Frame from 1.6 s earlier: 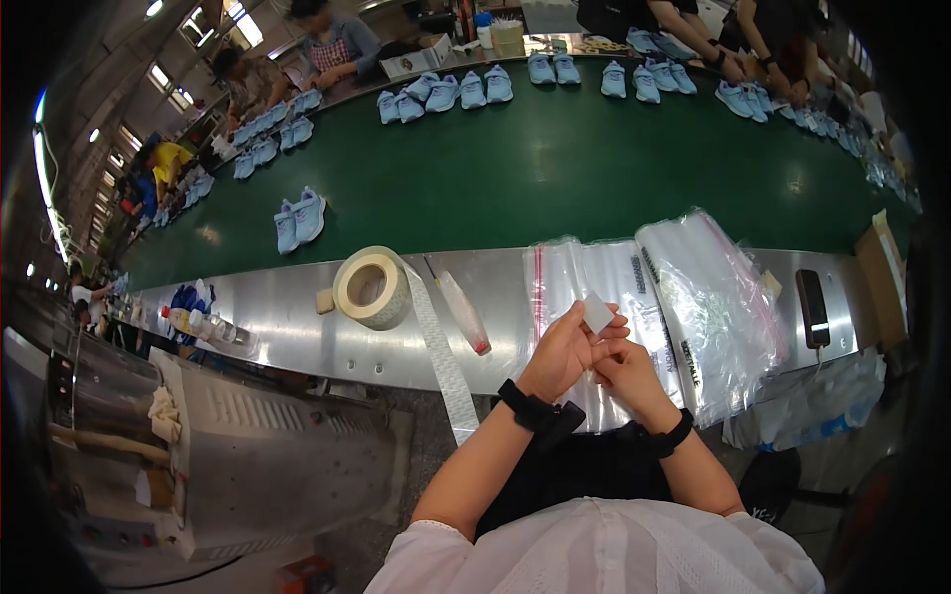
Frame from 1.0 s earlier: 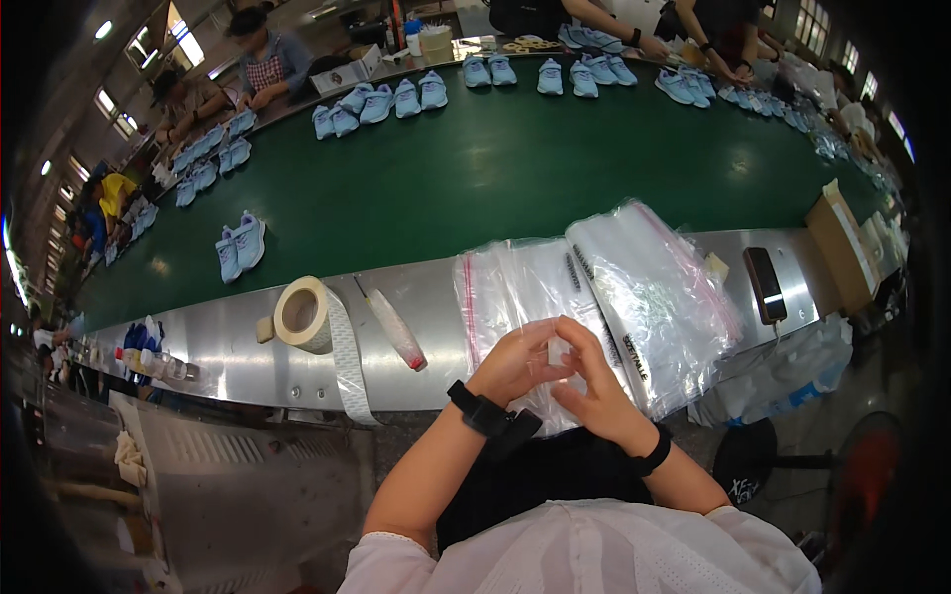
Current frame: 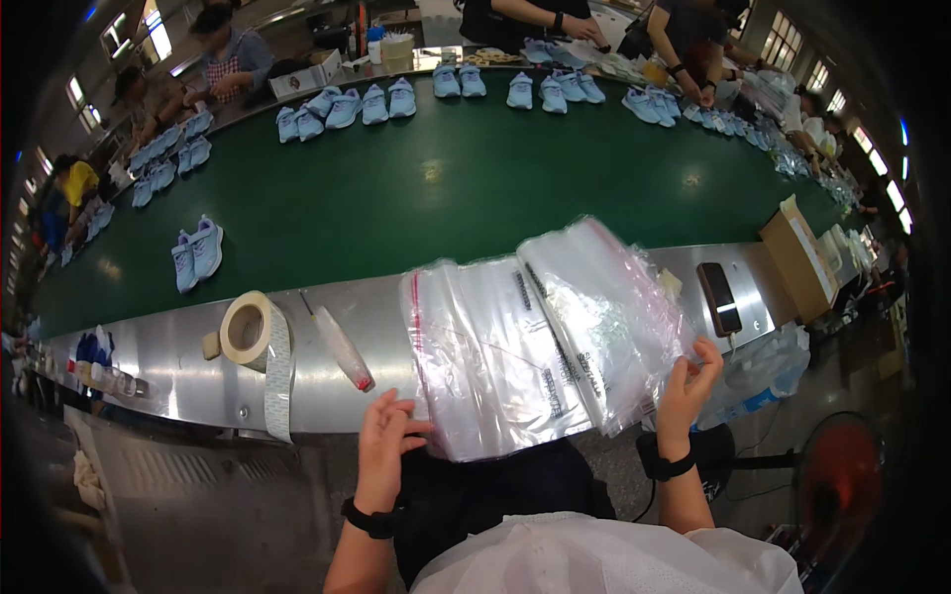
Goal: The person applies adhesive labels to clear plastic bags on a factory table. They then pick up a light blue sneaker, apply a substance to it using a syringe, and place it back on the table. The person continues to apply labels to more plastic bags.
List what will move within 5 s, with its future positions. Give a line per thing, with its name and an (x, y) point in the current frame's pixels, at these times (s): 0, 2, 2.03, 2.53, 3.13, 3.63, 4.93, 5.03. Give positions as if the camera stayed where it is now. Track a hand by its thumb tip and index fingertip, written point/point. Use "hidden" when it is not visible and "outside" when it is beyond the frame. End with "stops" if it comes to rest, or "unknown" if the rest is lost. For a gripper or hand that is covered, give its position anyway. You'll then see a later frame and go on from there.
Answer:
clear plastic bag: (495, 356) (495, 356) (495, 356) (488, 355) (492, 345) (488, 349) (473, 341) (490, 339)
small white label: hidden (358, 452) (364, 450) (402, 416) (445, 378) (450, 367) (491, 339) (493, 346)
left hand: (391, 412)/(391, 395) (367, 459)/(362, 441) (368, 456)/(364, 434) (436, 389)/(437, 375) (430, 374)/(458, 366) (428, 364)/(470, 356) (468, 343)/(491, 343) (470, 339)/(494, 340)
right hand: (674, 360)/(683, 347) (429, 471)/(432, 465) (436, 471)/(439, 465) (486, 412)/(487, 410) (485, 370)/(481, 375) (483, 369)/(480, 369) (485, 367)/(479, 367) (507, 359)/(502, 362)

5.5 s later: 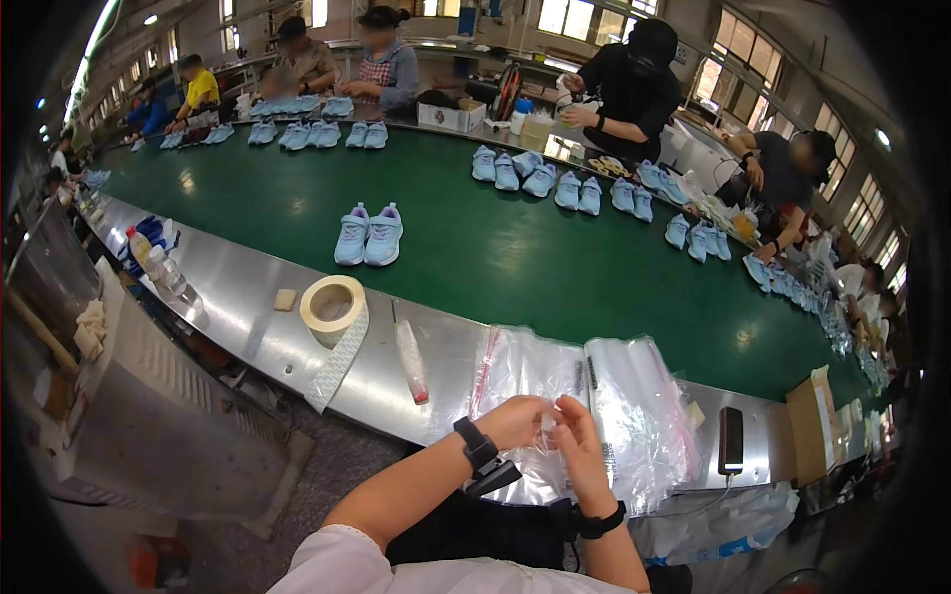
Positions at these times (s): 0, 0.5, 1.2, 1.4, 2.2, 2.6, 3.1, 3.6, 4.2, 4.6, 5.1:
light blue sneaker: (383, 236) (383, 236) (383, 236) (383, 236) (440, 217) (486, 393) (482, 423) (488, 423) (528, 437) (496, 426) (535, 420)
light blue sneaker: (352, 236) (352, 236) (352, 236) (374, 223) (401, 256) (438, 381) (416, 396) (445, 469) (344, 378) stops
clear plastic bag: (530, 408) (524, 418) (615, 424) stops
left hand: (549, 405)/(559, 410) (462, 427)/(483, 428) (409, 349)/(409, 342) (381, 258)/(372, 245) (400, 240)/(388, 238) (430, 401)/(427, 396) (434, 444)/(417, 436) (437, 471)/(441, 447) (330, 364)/(335, 339) (454, 482)/(458, 462) (485, 476)/(493, 447)
right hand: (560, 431)/(563, 405) (580, 433)/(571, 430) (645, 478)/(666, 456) (567, 472)/(587, 440) (558, 480)/(576, 449) (469, 491)/(490, 441) (468, 475)/(475, 458) (489, 464)/(480, 459) (504, 462)/(483, 459) (469, 474)/(479, 457) (693, 434)/(698, 431)

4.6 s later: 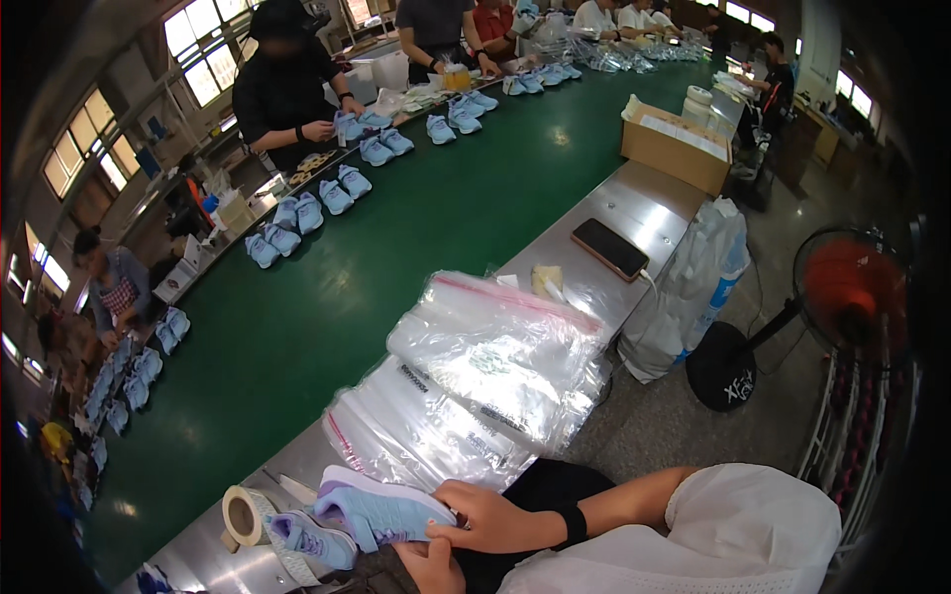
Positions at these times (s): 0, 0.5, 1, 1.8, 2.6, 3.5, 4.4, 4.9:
light blue sneaker: (383, 509) (405, 471) (417, 459) (394, 481) (352, 521) (326, 551) stops
plastic syringe: (557, 294) (565, 290) (570, 287) hidden (557, 498) (462, 545) (458, 548) (456, 552)
left hand: (440, 533)/(429, 516) (451, 509)/(432, 484) (453, 485)/(456, 469) (438, 496)/(433, 476) (418, 514)/(394, 498) (398, 537)/(364, 523) (411, 540)/(369, 527) (405, 540)/(365, 531)
right hand: (431, 531)/(429, 506) (571, 282)/(574, 274) (577, 293)/(567, 275) (597, 312)/(582, 267) (561, 492)/(519, 469) (548, 578)/(507, 556) outside/(508, 561) outside/(507, 564)

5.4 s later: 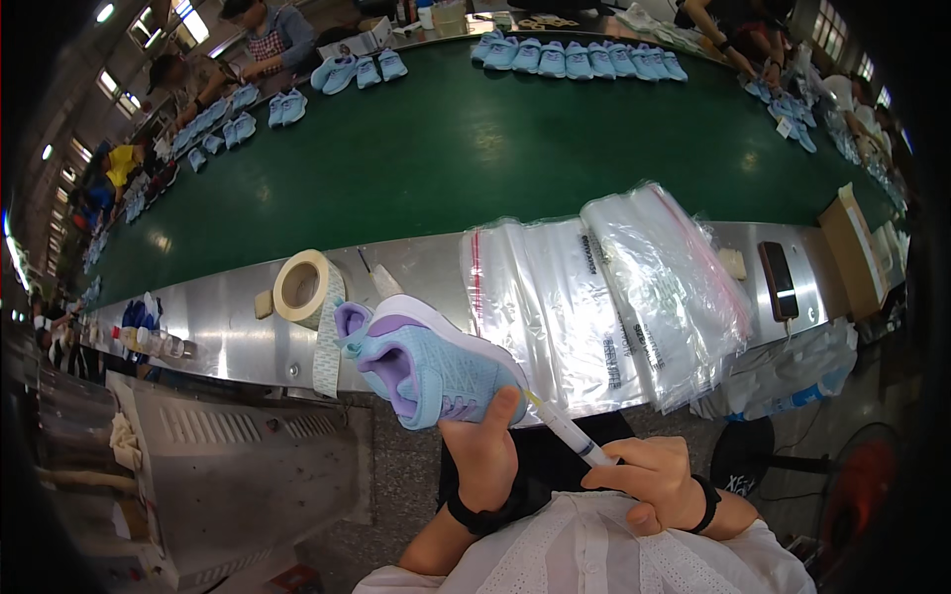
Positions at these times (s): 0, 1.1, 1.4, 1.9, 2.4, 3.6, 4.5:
light blue sneaker: (441, 365) (429, 371) (423, 371) (427, 367) (432, 361) (486, 348) (465, 331)
light blue sneaker: (352, 327) (352, 327) (352, 327) (352, 327) (352, 327) (352, 327) (408, 337)
plastic syringe: (575, 437) (568, 441) (569, 442) (570, 444) (573, 440) hidden (760, 324)
left hand: (511, 391)/(466, 359) (487, 388)/(449, 358) (483, 389)/(447, 357) (493, 390)/(452, 356) (487, 378)/(462, 352) (506, 374)/(498, 352) (420, 340)/(393, 301)
right hand: (621, 518)/(594, 479) (606, 514)/(590, 485) (606, 519)/(589, 488) (602, 523)/(589, 490) (604, 517)/(594, 485) (748, 319)/(746, 319) (656, 357)/(655, 345)

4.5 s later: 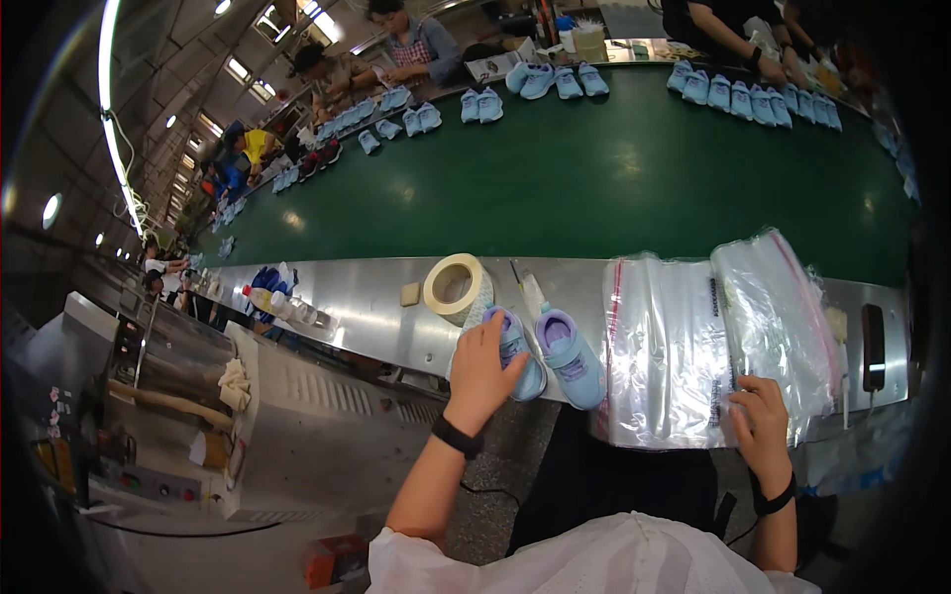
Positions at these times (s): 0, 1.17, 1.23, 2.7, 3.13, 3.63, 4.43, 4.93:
light blue sneaker: (569, 356) (368, 302) stops
light blue sneaker: (514, 353) (338, 294) (342, 295) (349, 303) stops
small white label: hidden hidden hidden hidden hidden (545, 427) (600, 380) (629, 352)
left hand: (526, 357)/(506, 317) (344, 301)/(352, 302) (342, 297)/(348, 298) (527, 414)/(533, 405) (532, 434)/(522, 416) (529, 427)/(530, 427) (621, 383)/(624, 369) (617, 349)/(638, 344)
right hand: (740, 413)/(741, 401) (744, 420)/(746, 409) (743, 423)/(746, 412) (548, 469)/(554, 464) (567, 453)/(573, 451) (568, 442)/(577, 445) (657, 376)/(661, 374) (651, 364)/(660, 367)

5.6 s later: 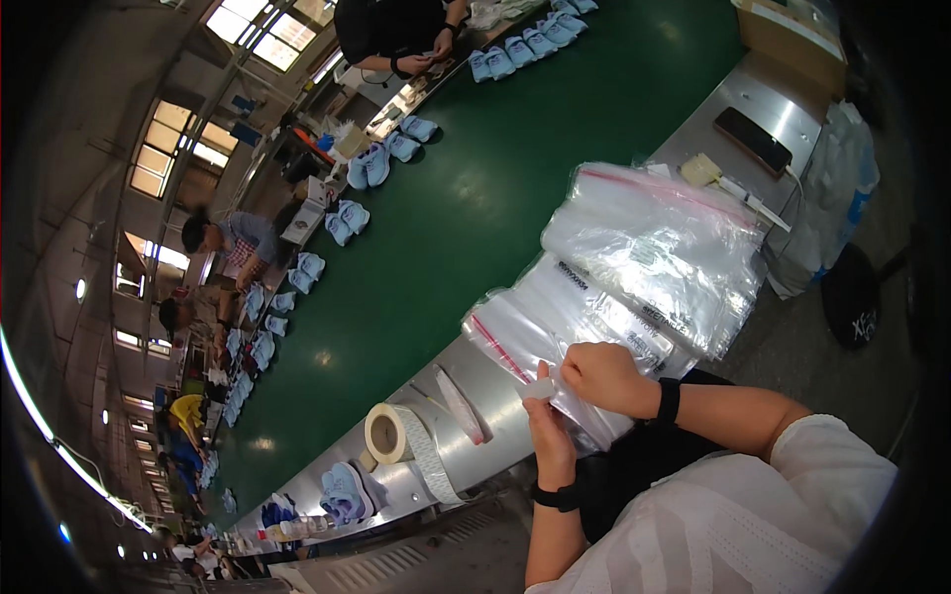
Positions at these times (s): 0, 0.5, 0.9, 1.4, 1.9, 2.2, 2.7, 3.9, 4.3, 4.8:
roll of adhesive labels: (394, 434) (394, 434) (394, 434) (394, 434) (394, 434) (394, 434) (394, 434) (394, 434) (387, 443) (373, 462)
clear plastic bag: (568, 342) (569, 361) (574, 359) (573, 357) (572, 358) (562, 354) (561, 363) (636, 279) stops
small white label: (536, 389) (519, 404) (523, 408) (528, 411) (522, 403) hidden hidden hidden hidden hidden
left hand: (519, 399)/(543, 366) (502, 411)/(530, 379) (506, 418)/(543, 390) (511, 418)/(534, 384) (508, 409)/(512, 392) (534, 358)/(558, 343) (538, 364)/(570, 350) (483, 490)/(473, 490) (503, 500)/(508, 500) (419, 460)/(430, 448)
right hand: (567, 368)/(577, 371) (552, 404)/(568, 369) (557, 385)/(566, 383) (561, 388)/(573, 383) (579, 363)/(583, 365) (597, 337)/(600, 341) (612, 420)/(587, 375) (669, 335)/(653, 307) (600, 444)/(590, 431) (563, 505)/(576, 492)

